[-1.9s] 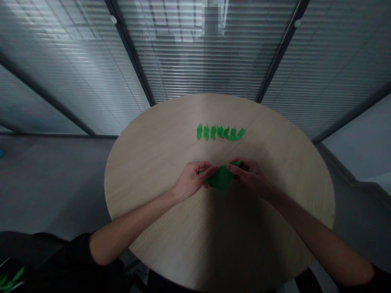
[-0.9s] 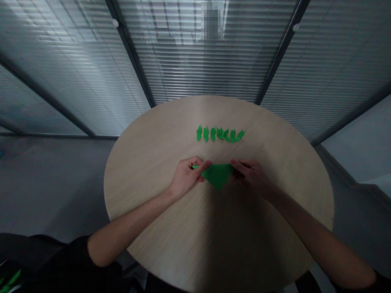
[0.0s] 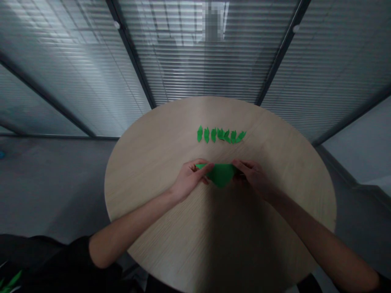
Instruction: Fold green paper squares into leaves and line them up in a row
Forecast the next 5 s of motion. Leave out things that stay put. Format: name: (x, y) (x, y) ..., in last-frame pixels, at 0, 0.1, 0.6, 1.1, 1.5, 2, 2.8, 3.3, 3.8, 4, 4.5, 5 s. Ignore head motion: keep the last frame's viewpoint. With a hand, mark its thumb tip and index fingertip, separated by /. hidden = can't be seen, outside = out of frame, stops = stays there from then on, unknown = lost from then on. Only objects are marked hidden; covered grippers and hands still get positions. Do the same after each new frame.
green paper square: (221, 173) (221, 174) (222, 185) (213, 174) (217, 180) (221, 167) (212, 168) (219, 167) (217, 168) (220, 166) stops
left hand: (216, 163)/(212, 169) (217, 165)/(213, 171) (222, 173)/(216, 178) (210, 163)/(205, 168) (217, 164)/(212, 173) (219, 165)/(220, 166) (213, 167)/(209, 168) (220, 171)/(217, 166) (214, 162)/(211, 162) (212, 160)/(208, 161) (212, 161)/(209, 160) (213, 164)/(213, 157)
right hand: (231, 160)/(232, 174) (230, 162)/(231, 172) (224, 174)/(225, 179) (233, 163)/(237, 168) (224, 172)/(223, 174) (227, 165)/(225, 168) (216, 183)/(219, 161) (220, 181)/(221, 156) (228, 166)/(227, 164) (232, 163)/(232, 163) stops

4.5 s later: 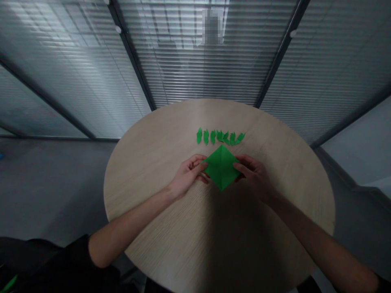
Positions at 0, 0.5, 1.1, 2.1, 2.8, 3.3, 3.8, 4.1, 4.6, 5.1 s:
green paper square: (222, 168) (221, 169) (222, 167) (216, 173) (218, 179) (218, 179) (218, 179) (219, 181) stops
left hand: (211, 163)/(208, 162) (212, 166)/(212, 159) (214, 175)/(215, 171) (218, 170)/(214, 173) (220, 172)/(216, 181) stops
right hand: (232, 163)/(231, 161) (231, 165)/(229, 163) (233, 165)/(231, 159) (223, 176)/(224, 169) (221, 176)/(226, 182) stops

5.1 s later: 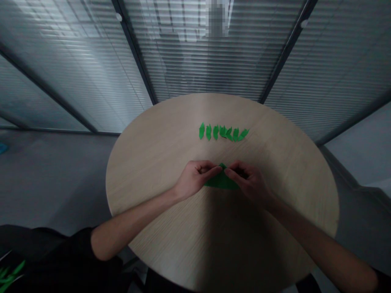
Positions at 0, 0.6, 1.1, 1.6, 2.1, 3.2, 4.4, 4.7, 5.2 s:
left hand: (223, 168)/(220, 176) (223, 168)/(220, 176) (223, 168)/(220, 176) (223, 171)/(220, 178) (221, 173)/(218, 178) (233, 208)/(228, 187) (232, 213)/(221, 187) (232, 213)/(222, 188) (232, 214)/(227, 192)

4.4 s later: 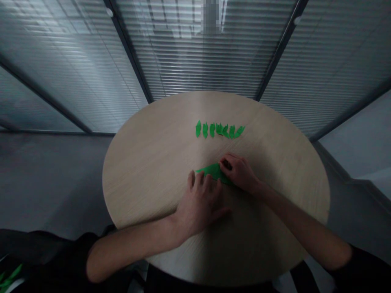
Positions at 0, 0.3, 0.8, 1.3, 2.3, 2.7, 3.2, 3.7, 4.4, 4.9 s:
left hand: (229, 208)/(218, 183) (230, 208)/(220, 184) (229, 209)/(224, 188) (233, 213)/(226, 187) (235, 218)/(234, 189) (231, 208)/(225, 186) (230, 209)/(221, 187) (229, 210)/(215, 181) (223, 205)/(212, 177) (215, 182)/(204, 162)

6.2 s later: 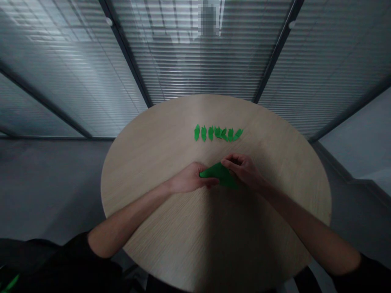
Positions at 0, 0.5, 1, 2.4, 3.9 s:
green paper square: (221, 173) (221, 169) (222, 169) (220, 167) (216, 161)
left hand: (219, 182)/(209, 188) (219, 176)/(209, 180) (217, 173)/(211, 181) (214, 165)/(213, 163) (209, 165)/(210, 163)
right hand: (221, 162)/(223, 166) (224, 157)/(227, 164) (225, 157)/(229, 163) (226, 156)/(227, 163) (227, 175)/(222, 165)

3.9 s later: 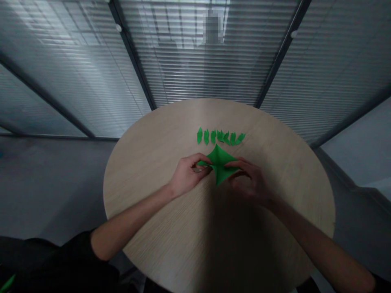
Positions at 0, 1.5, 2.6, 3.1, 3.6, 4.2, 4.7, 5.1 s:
green paper square: (218, 164) (219, 170) (224, 171) (225, 170) (223, 170) (223, 166) (221, 169) (222, 170)
left hand: (211, 169)/(212, 167) (217, 176)/(215, 165) (218, 180)/(220, 171) (222, 188)/(220, 176) (221, 175)/(216, 178) (227, 175)/(220, 177) (223, 174)/(220, 176) (222, 171)/(218, 177)
right hand: (229, 180)/(225, 169) (222, 176)/(222, 177) (226, 180)/(224, 182) (224, 180)/(225, 183) (221, 179)/(220, 183) (225, 174)/(223, 170) (224, 173)/(232, 166) (225, 170)/(225, 171)

